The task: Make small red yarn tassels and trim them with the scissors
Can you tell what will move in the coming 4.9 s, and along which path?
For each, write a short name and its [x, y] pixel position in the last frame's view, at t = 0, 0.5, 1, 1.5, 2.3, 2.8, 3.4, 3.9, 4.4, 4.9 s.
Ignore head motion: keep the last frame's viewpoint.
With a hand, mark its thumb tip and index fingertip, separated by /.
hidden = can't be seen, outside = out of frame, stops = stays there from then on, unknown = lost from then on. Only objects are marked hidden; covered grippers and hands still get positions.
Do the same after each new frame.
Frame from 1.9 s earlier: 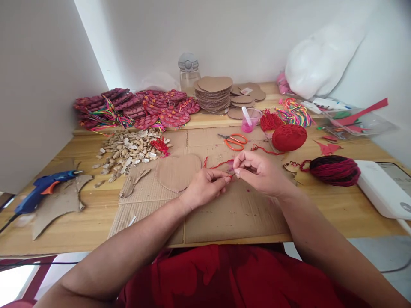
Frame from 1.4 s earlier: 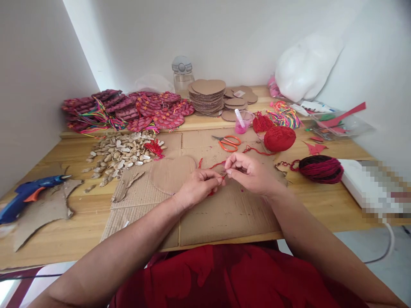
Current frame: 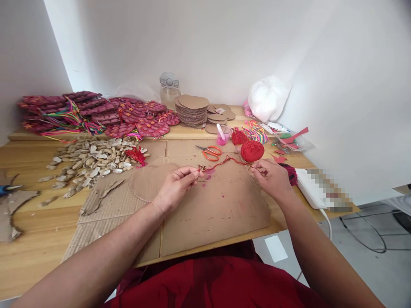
dark red yarn strand: [225, 168] [211, 174] [199, 177] [203, 174] [203, 175] [203, 172] [201, 176] stops
right hand: [253, 168]/[252, 170] [222, 179]/[220, 181] [207, 178]/[205, 182] [210, 177]/[204, 180] [211, 177]/[207, 180] [214, 175]/[213, 178] [207, 182]/[203, 183] [208, 180]/[205, 180] stops

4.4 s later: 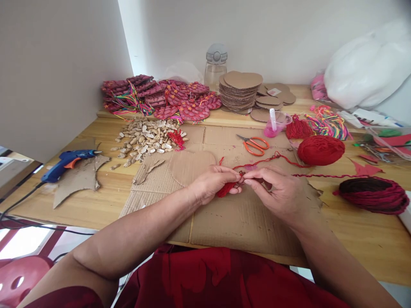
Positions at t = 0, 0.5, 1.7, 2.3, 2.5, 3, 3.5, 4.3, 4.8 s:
small red yarn tassel: [225, 188] [226, 188] [226, 182] [228, 189] [229, 189] [225, 183] [224, 180] [225, 187] [225, 192]
dark red yarn strand: [242, 176] [243, 175] [240, 168] [241, 169] [243, 170] [236, 168] [236, 167] [243, 177] [246, 177]
left hand: [243, 177]/[243, 180] [244, 176]/[244, 179] [239, 165]/[240, 168] [246, 171]/[248, 176] [248, 171]/[250, 176] [239, 165]/[242, 169] [236, 161]/[239, 163] [248, 181]/[246, 187] [247, 180]/[248, 183]
right hand: [250, 179]/[244, 178] [251, 179]/[246, 176] [246, 176]/[245, 181] [244, 171]/[244, 171] [244, 170]/[241, 164] [238, 175]/[240, 167] [241, 177]/[243, 170] [245, 176]/[240, 173] [249, 175]/[243, 160]

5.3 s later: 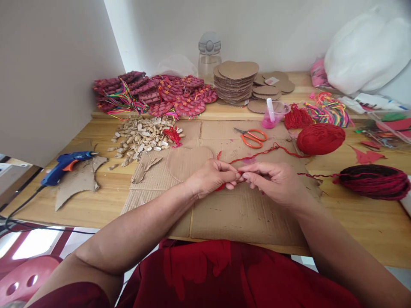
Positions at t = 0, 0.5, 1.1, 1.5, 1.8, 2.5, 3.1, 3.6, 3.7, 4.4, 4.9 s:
small red yarn tassel: [221, 187] [222, 187] [224, 173] [226, 174] [226, 175] [223, 171] stops
left hand: [244, 177]/[244, 179] [246, 177]/[245, 179] [248, 172]/[248, 175] [245, 176]/[246, 176] [240, 176]/[243, 179] [237, 173]/[238, 177] [239, 175]/[241, 179] [241, 176]/[241, 180] [241, 177]/[240, 181] [239, 176]/[241, 181] [232, 172]/[237, 176]
right hand: [245, 175]/[236, 171] [248, 173]/[244, 175] [247, 174]/[245, 177] [248, 174]/[247, 178] [247, 175]/[244, 178] [248, 176]/[243, 170] [246, 175]/[239, 174] [247, 176]/[242, 178] [247, 176]/[243, 179] [247, 176]/[242, 178] [250, 176]/[248, 177]

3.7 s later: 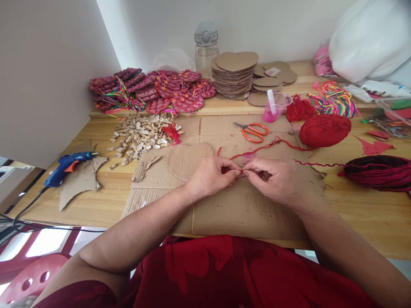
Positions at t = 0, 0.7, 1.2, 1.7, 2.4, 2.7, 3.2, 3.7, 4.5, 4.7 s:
small red yarn tassel: [225, 170] [225, 170] [223, 168] [223, 167] hidden hidden hidden [219, 164] stops
dark red yarn strand: [243, 171] [242, 171] [240, 169] [250, 170] [238, 163] [241, 172] [247, 168] [245, 160] [246, 161] [241, 158]
left hand: [241, 172]/[241, 176] [240, 172]/[242, 177] [232, 168]/[237, 171] [246, 169]/[246, 172] [232, 162]/[235, 166] [236, 174]/[239, 180] [239, 166]/[246, 165] [237, 158]/[240, 157] stops
right hand: [248, 171]/[244, 174] [248, 171]/[243, 174] [251, 171]/[249, 172] [247, 166]/[251, 169] [234, 176]/[236, 181] [246, 173]/[245, 179] [241, 170]/[246, 172] [251, 165]/[248, 145] [258, 153]/[254, 155] [246, 161]/[240, 163]

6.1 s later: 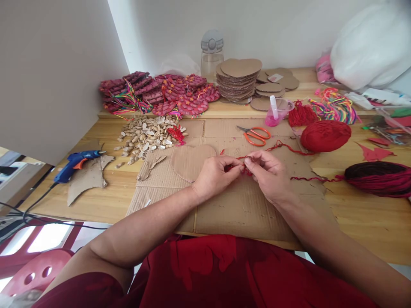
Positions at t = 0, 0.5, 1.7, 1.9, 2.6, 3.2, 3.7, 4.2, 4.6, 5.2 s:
small red yarn tassel: [228, 169] [229, 169] [230, 169] [229, 168] hidden hidden hidden [222, 165] [218, 158] [223, 163]
dark red yarn strand: [246, 168] [248, 170] [250, 171] [248, 170] [242, 168] [244, 165] [252, 175] [245, 170] [240, 164] [247, 156]
left hand: [242, 167]/[245, 170] [244, 167]/[250, 169] [247, 167]/[250, 169] [243, 166]/[248, 167] [238, 167]/[240, 170] [235, 156]/[240, 156] [241, 173]/[246, 177] [242, 161]/[244, 160] [236, 155]/[237, 154] [239, 157]/[242, 156]
right hand: [244, 159]/[246, 164] [247, 158]/[250, 162] [248, 157]/[253, 159] [246, 156]/[249, 159] [244, 171]/[245, 176] [240, 172]/[243, 172] [248, 164]/[253, 171] [241, 170]/[245, 173] [233, 175]/[236, 175] [239, 165]/[243, 147]

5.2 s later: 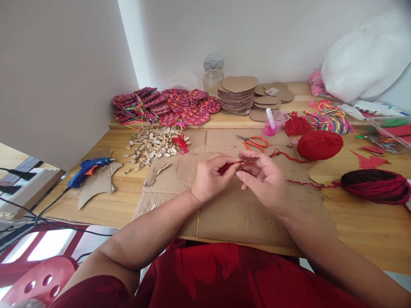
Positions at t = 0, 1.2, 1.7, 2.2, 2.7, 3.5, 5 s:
dark red yarn strand: [245, 163] [243, 170] [243, 171] [243, 173] [243, 173] [237, 166] [251, 179]
left hand: [239, 164]/[241, 163] [240, 169]/[244, 170] [243, 165]/[245, 163] [241, 171]/[244, 170] [241, 172]/[242, 174] [230, 164]/[233, 166] [245, 179]/[248, 182]
right hand: [238, 171]/[242, 155] [245, 163]/[248, 168] [244, 163]/[246, 169] [245, 164]/[247, 169] [244, 164]/[246, 169] [237, 176]/[236, 178] [246, 168]/[251, 176]

